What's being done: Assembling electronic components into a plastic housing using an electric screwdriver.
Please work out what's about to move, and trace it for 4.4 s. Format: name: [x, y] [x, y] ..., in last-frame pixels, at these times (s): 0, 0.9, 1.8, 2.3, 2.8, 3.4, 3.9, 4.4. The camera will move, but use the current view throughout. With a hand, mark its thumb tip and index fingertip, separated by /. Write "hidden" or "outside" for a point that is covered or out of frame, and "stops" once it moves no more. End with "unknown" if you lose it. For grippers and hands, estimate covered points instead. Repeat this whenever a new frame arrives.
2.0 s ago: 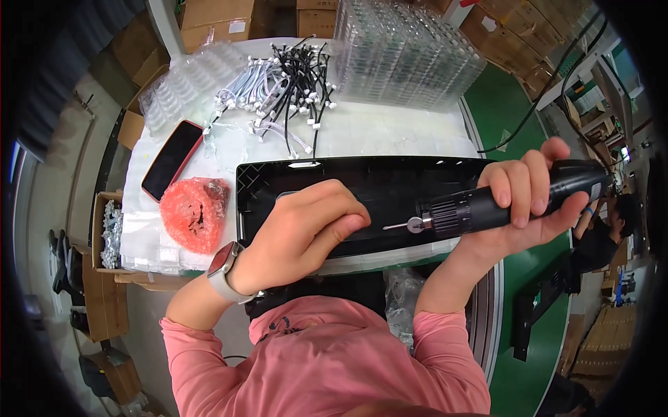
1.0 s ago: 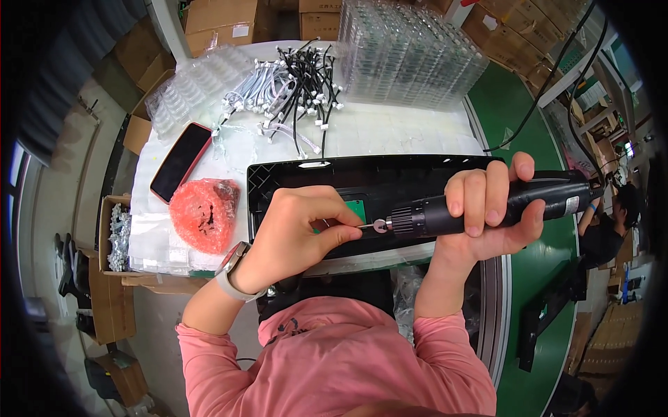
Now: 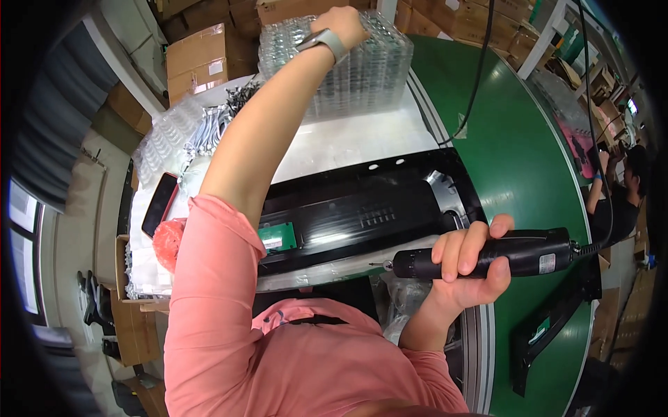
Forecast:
black electric screwdriver: [485, 257] [478, 277] [284, 221] [224, 206] [211, 206] [200, 199] [206, 189] [373, 124]
small green circuit board: hidden hidden [224, 211] [257, 225] [255, 226] [249, 228] [256, 225] [260, 225]
left hand: [361, 33]/[349, 28] [350, 28]/[343, 29] [221, 202]/[222, 194] [255, 215]/[254, 215] [253, 218]/[262, 210] [260, 226]/[266, 214] [265, 219]/[272, 204] [238, 142]/[241, 135]
right hand: [504, 265]/[495, 223] [507, 279]/[497, 242] [272, 191]/[274, 154] [218, 200]/[204, 165] [210, 201]/[201, 169] [181, 198]/[201, 169] [190, 204]/[204, 161] [362, 135]/[364, 112]

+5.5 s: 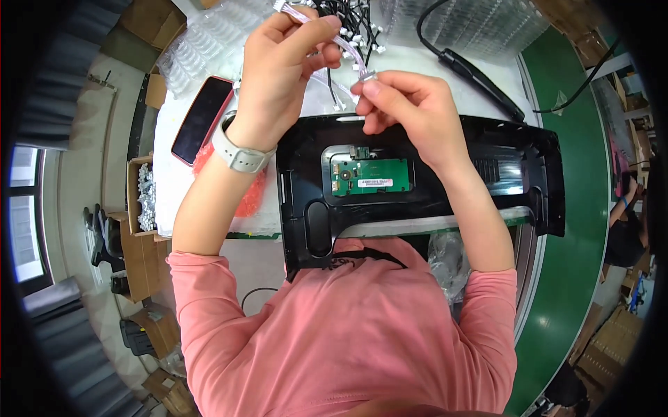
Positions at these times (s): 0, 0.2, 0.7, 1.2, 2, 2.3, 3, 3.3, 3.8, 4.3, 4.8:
black plastic housing: [421, 179] [421, 179] [421, 179] [421, 179] [421, 179] [421, 179] [387, 182] [392, 179] [396, 180] [406, 175] [407, 181]
short white cable with connectors: [332, 38] [333, 57] [314, 196] [336, 174] [344, 170] [343, 156] [327, 159] [321, 162] stops
left hand: [324, 23]/[321, 28] [332, 48]/[328, 44] [335, 154]/[348, 140] [315, 162]/[324, 155] [325, 158]/[335, 155] [332, 165]/[346, 164] [317, 115]/[314, 103] [321, 129]/[320, 117] [320, 125]/[322, 112] [318, 128]/[323, 115] [315, 127]/[317, 113]
right hand: [368, 88]/[355, 97] [387, 93]/[375, 110] [352, 149]/[367, 156] [396, 163]/[406, 169] [398, 162]/[403, 152] [402, 159]/[405, 151] [367, 148]/[362, 142] [362, 147]/[360, 141] [363, 152]/[366, 146] [400, 193]/[407, 193] [391, 278]/[398, 290]

